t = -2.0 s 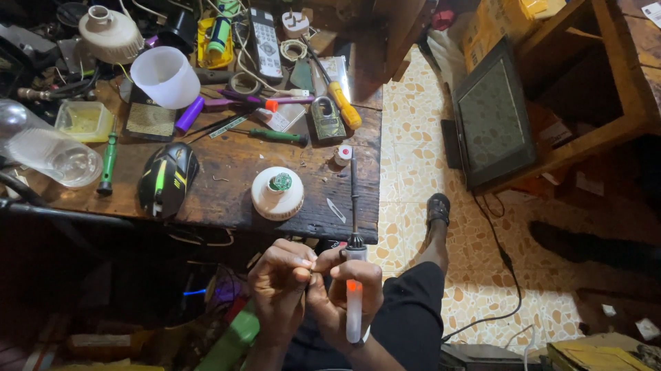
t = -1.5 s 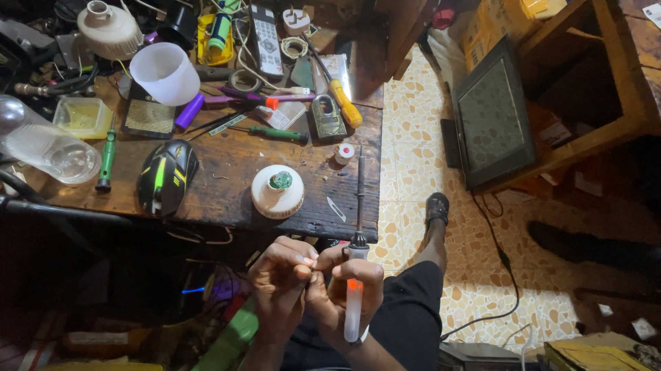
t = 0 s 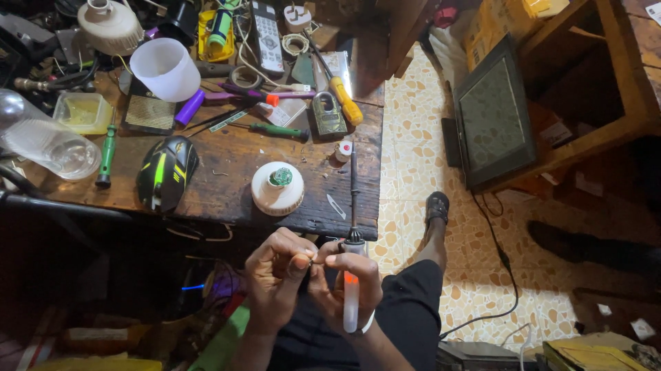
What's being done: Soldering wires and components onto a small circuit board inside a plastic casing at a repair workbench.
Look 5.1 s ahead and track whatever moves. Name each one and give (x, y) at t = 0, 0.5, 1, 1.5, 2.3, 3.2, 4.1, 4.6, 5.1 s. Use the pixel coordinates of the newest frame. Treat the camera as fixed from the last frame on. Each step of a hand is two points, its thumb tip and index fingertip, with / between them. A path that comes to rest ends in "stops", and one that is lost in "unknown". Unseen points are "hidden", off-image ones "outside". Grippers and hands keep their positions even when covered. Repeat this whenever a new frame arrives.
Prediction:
soldering iron with translucent handle: (353, 245) (354, 250) (351, 253) (351, 252) (367, 243) (328, 236) (341, 225) (343, 219) (348, 229)
tiny metal electronic component: (313, 263) (315, 265) (308, 267) (302, 265) (301, 257) (246, 223) (261, 229) (264, 228) (268, 236)
left hand: (304, 258)/(305, 262) (304, 263)/(305, 266) (295, 262)/(297, 267) (289, 258)/(297, 269) (268, 243)/(277, 250) (237, 215)/(250, 227) (253, 220)/(260, 238) (257, 222)/(262, 243) (260, 223)/(269, 239)
right hand: (316, 269)/(334, 265) (316, 269)/(335, 268) (313, 279)/(334, 271) (326, 285)/(346, 268) (364, 278)/(375, 246) (330, 246)/(340, 229) (350, 221)/(347, 218) (352, 214)/(351, 212) (358, 222)/(355, 218)

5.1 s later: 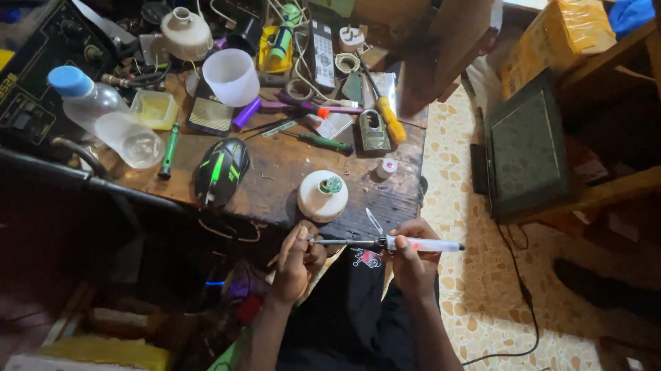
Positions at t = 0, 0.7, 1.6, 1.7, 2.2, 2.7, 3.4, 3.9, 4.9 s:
left hand: (305, 228)/(312, 244) (302, 235)/(304, 225) (304, 232)/(312, 231) (306, 231)/(310, 243) (303, 235)/(304, 224) stops

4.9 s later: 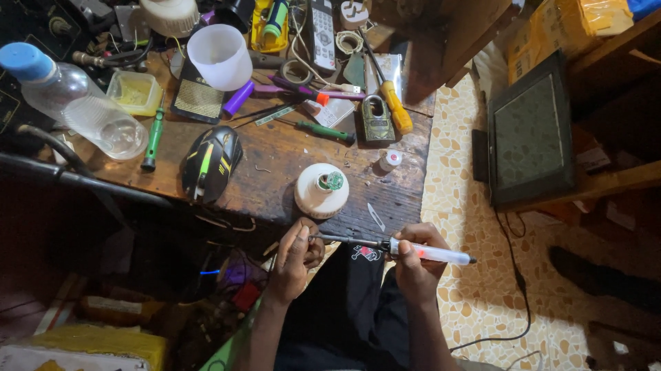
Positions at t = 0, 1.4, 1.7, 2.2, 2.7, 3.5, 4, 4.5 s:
soldering iron with translucent handle: (393, 246) (395, 247) (395, 248) (395, 248) (396, 248) (406, 245) (395, 267) (408, 257)
tiny metal electronic component: (312, 237) (313, 238) (313, 239) (313, 239) (313, 238) (331, 261) (345, 280) (358, 283)
left hand: (302, 234)/(304, 220) (301, 232)/(310, 247) (300, 230)/(309, 245) (299, 231)/(307, 245) (300, 232)/(308, 247) (304, 231)/(316, 243) (337, 281)/(340, 280) (346, 280)/(346, 276)
right hand: (404, 243)/(400, 240) (408, 243)/(403, 239) (408, 245)/(403, 240) (407, 244)/(403, 240) (408, 244)/(403, 240) (424, 244)/(416, 234) (356, 298)/(389, 295) (374, 288)/(398, 282)

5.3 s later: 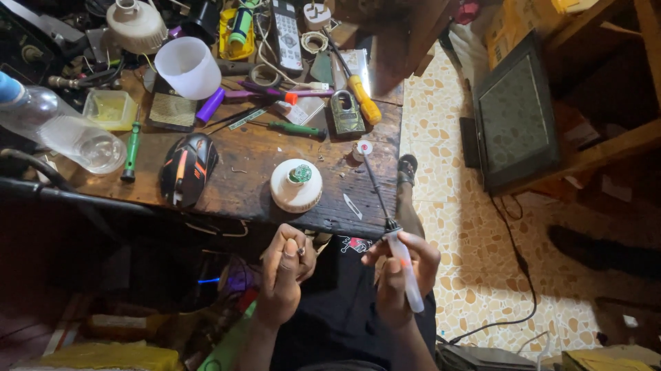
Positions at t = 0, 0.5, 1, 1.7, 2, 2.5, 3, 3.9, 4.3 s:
soldering iron with translucent handle: (395, 235) (353, 256) (361, 255) (368, 247) (368, 252) (376, 249) (363, 173) (318, 145) (318, 145)
tiny metal electronic component: (302, 250) (328, 278) (332, 274) (333, 263) (335, 264) (341, 263) hidden hidden hidden
left hand: (293, 244)/(303, 257) (315, 273)/(319, 272) (325, 270)/(327, 274) (325, 264)/(335, 262) (328, 267)/(334, 263) (332, 266)/(340, 263) (311, 178)/(305, 158) (296, 172)/(286, 159) (298, 176)/(287, 164)
right hand: (393, 261)/(402, 238) (328, 290)/(349, 281) (335, 284)/(354, 283) (334, 276)/(364, 274) (337, 279)/(362, 277) (346, 274)/(366, 272) (339, 198)/(354, 193) (305, 173)/(316, 161) (302, 172)/(316, 157)

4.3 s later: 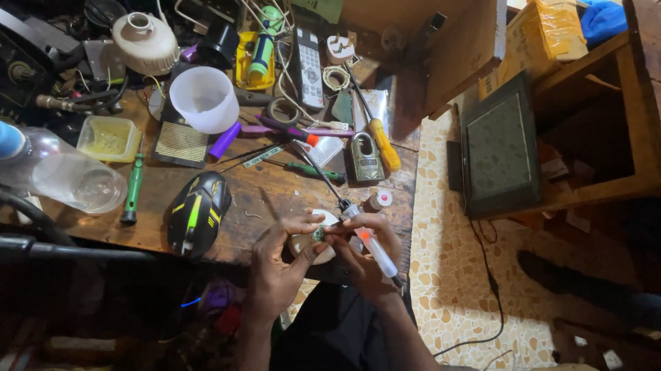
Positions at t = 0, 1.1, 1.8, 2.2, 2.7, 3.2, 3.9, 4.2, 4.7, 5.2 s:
soldering iron with translucent handle: (350, 212) (359, 218) (353, 218) (355, 219) (356, 218) (354, 219) (357, 218) (357, 218) (423, 283) (448, 308)
left hand: (327, 244)/(317, 231) (323, 232)/(321, 231) (323, 233)/(322, 225) (324, 227)/(323, 227) (327, 227)/(324, 228) (326, 228)/(323, 229) (328, 230)/(323, 228) (327, 228)/(323, 229) (309, 251)/(304, 254) (357, 276)/(367, 265)
right hand: (332, 239)/(348, 226) (330, 242)/(349, 232) (327, 243)/(346, 234) (330, 241)/(347, 235) (329, 242)/(345, 235) (328, 242)/(345, 236) (330, 239)/(344, 233) (330, 240)/(346, 232) (433, 313)/(435, 282) (464, 332)/(456, 303)

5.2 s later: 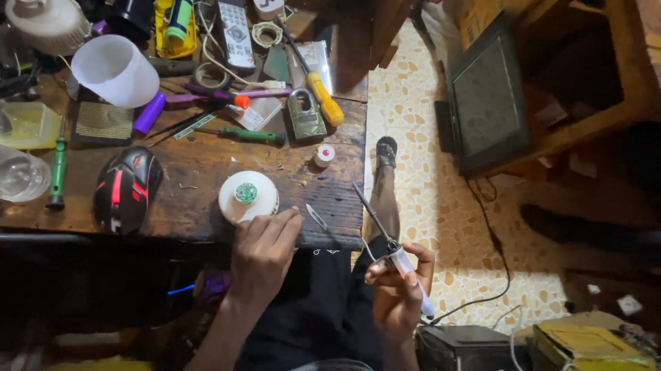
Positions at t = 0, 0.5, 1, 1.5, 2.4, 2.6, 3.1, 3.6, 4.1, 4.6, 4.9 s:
soldering iron with translucent handle: (397, 255) (382, 277) (345, 286) (263, 244) (296, 297) (300, 292) (296, 291) (298, 287) (297, 288) (293, 288) (292, 286)
silver scalpel blade: (317, 217) (317, 217) (317, 217) (317, 217) (324, 210) (356, 212) (345, 221) (349, 200) (342, 214) (335, 230) (330, 239)
left hand: (293, 231)/(302, 219) (337, 288)/(335, 287) (363, 331)/(360, 318) (282, 307)/(282, 290) (295, 317)/(305, 325) (297, 310)/(304, 320) (292, 308)/(302, 307) (297, 309)/(304, 304) (299, 306)/(296, 282) (296, 303)/(290, 285) (284, 303)/(292, 304)
right hand: (410, 276)/(407, 249) (378, 305)/(398, 288) (353, 305)/(373, 291) (328, 279)/(339, 257) (335, 220)/(359, 188) (362, 221)/(363, 216) (354, 228)/(354, 226) (355, 218)/(358, 224) (351, 226)/(354, 230) (348, 236)/(343, 238) (342, 238)/(343, 241)

